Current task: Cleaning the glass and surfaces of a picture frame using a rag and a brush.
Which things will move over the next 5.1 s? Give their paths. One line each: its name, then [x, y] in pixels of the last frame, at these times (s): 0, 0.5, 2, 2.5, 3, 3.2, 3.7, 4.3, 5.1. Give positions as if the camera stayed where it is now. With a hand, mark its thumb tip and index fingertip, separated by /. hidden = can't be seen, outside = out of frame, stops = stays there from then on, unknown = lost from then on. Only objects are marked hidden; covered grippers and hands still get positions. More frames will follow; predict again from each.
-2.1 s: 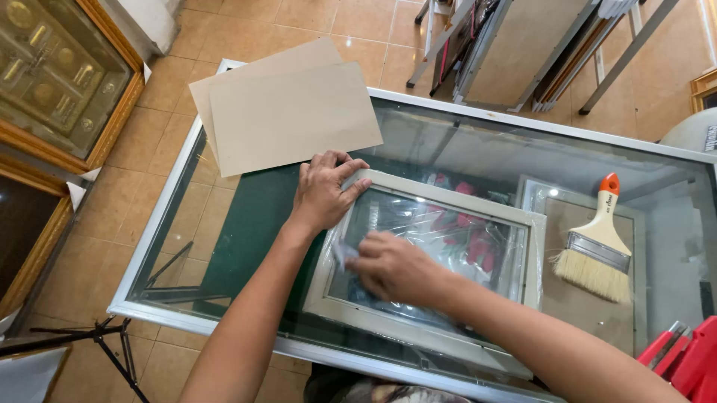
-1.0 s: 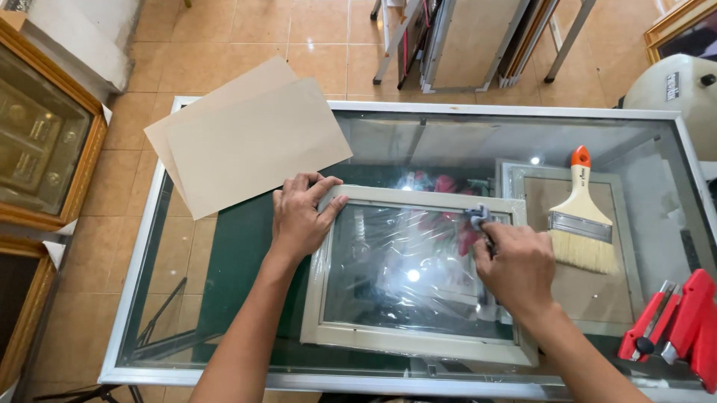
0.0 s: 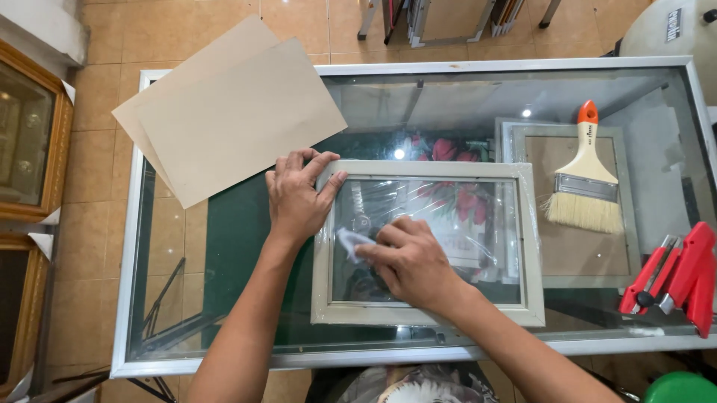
blue denim rag: [353, 244] [477, 212] [349, 192] [356, 261] [430, 255] [456, 262] [364, 238] [429, 238] [337, 194]
right hand: [371, 256]/[362, 255] [499, 243]/[486, 238] [366, 201]/[367, 199] [378, 279]/[368, 272] [446, 259]/[437, 255] [463, 279]/[445, 268] [385, 253]/[375, 243] [448, 257]/[433, 248] [354, 198]/[343, 193]

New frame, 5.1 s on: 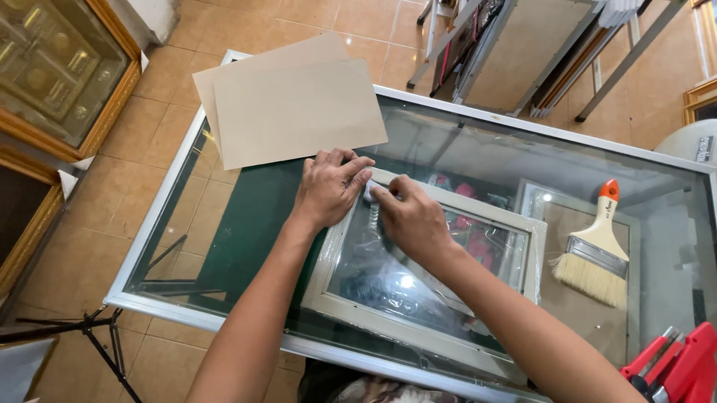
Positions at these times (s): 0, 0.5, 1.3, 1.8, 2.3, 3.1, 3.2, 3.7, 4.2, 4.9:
blue denim rag: [370, 191] [360, 191] [331, 287] [380, 195] [352, 296] [358, 296] [360, 295] [398, 202] [381, 273] [379, 302]
left hand: [370, 172]/[371, 163] [360, 168]/[367, 162] [378, 186]/[370, 166] stops
right hand: [384, 199]/[375, 192] [372, 209]/[361, 196] [345, 301]/[329, 294] [396, 202]/[380, 193] [373, 302]/[346, 296] [376, 316]/[354, 298] [381, 304]/[360, 296] [407, 219]/[396, 202] [396, 287]/[379, 275] [400, 320]/[382, 313]

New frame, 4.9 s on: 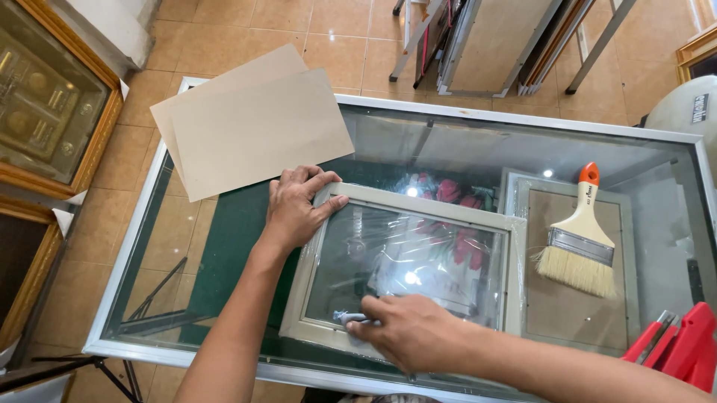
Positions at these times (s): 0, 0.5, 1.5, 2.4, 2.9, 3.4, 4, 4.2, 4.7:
blue denim rag: [350, 320] [372, 267] [385, 305] [405, 273] [398, 332] [436, 251] [450, 237] [431, 344] [453, 269]
left hand: [344, 198]/[340, 182] [344, 200]/[339, 182] [343, 199]/[339, 182] [395, 208]/[401, 196] stops
right hand: [370, 338]/[354, 331] [394, 283]/[368, 271] [413, 313]/[386, 312] [426, 278]/[403, 268] [413, 360]/[393, 337] [445, 267]/[426, 254] [464, 252]/[439, 237] [447, 364]/[426, 350] [462, 295]/[441, 273]

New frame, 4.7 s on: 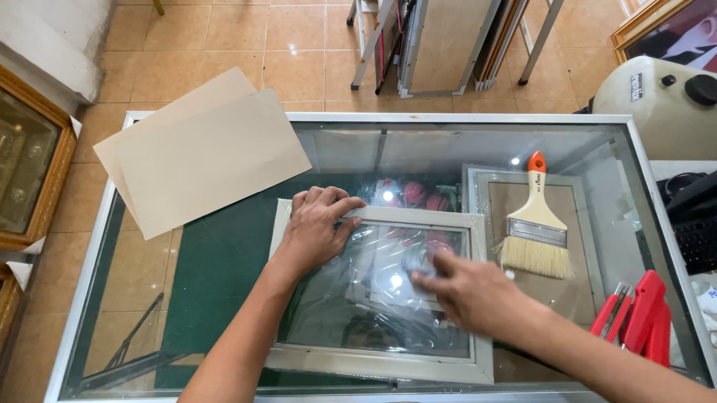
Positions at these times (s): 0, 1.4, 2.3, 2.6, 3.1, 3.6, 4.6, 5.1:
blue denim rag: [421, 271] [451, 237] [305, 221] [414, 234] [329, 243] [438, 252] [451, 301] [282, 320]
left hand: [357, 219]/[362, 206] [355, 219]/[361, 204] [303, 213]/[303, 199] stops
right hand: [432, 296]/[410, 276] [456, 261]/[459, 237] [314, 248]/[308, 221] [428, 260]/[415, 238] [331, 265]/[330, 235] [438, 273]/[438, 257] [455, 278]/[446, 262] [294, 335]/[278, 317]

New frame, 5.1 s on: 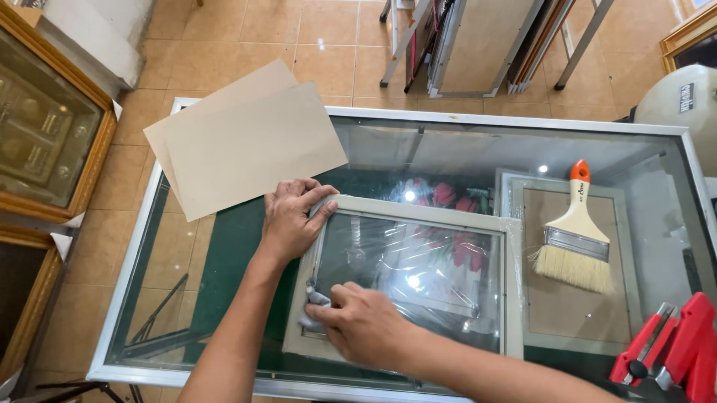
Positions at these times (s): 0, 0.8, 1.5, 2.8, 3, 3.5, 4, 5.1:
blue denim rag: [315, 309] [343, 321] [468, 252] [554, 254] [509, 243] [307, 193] [267, 189] [266, 185]
wide paintbrush with orange-tipped handle: [576, 233] [576, 233] [576, 233] [576, 233] [576, 233] [576, 233] [582, 229] [314, 320]
left hand: [334, 204]/[337, 195] [335, 204]/[338, 196] [332, 208]/[335, 199] [331, 210]/[335, 198] [329, 206]/[332, 187] [318, 202]/[314, 173] [315, 227]/[308, 200] [322, 227]/[310, 194]
right hand: [326, 324]/[310, 305] [346, 343]/[344, 333] [467, 276]/[464, 251] [553, 222]/[544, 213] [512, 212]/[503, 196] [497, 213]/[509, 185] [574, 212]/[592, 218] [323, 334]/[304, 311]

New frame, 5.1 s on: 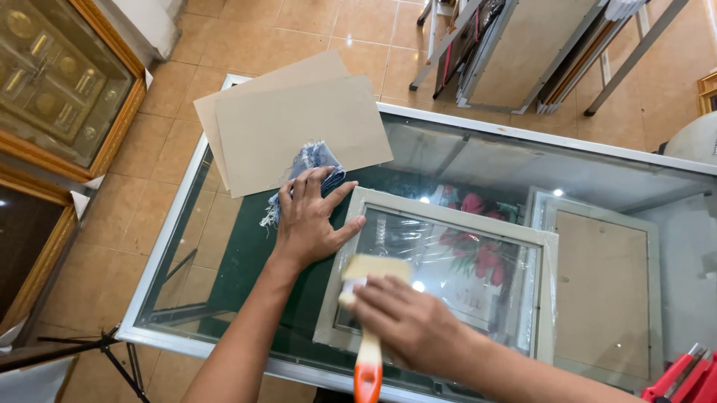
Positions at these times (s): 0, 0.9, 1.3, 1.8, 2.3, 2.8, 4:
wide paintbrush with orange-tipped handle: [372, 313] [520, 274] [434, 258] [567, 273] [463, 354] [431, 313] [489, 310]
right hand: [365, 328]/[346, 302] [485, 299]/[464, 262] [387, 279]/[373, 245] [528, 295]/[513, 256] [430, 367]/[411, 336] [393, 331]/[362, 298] [461, 307]/[445, 292]

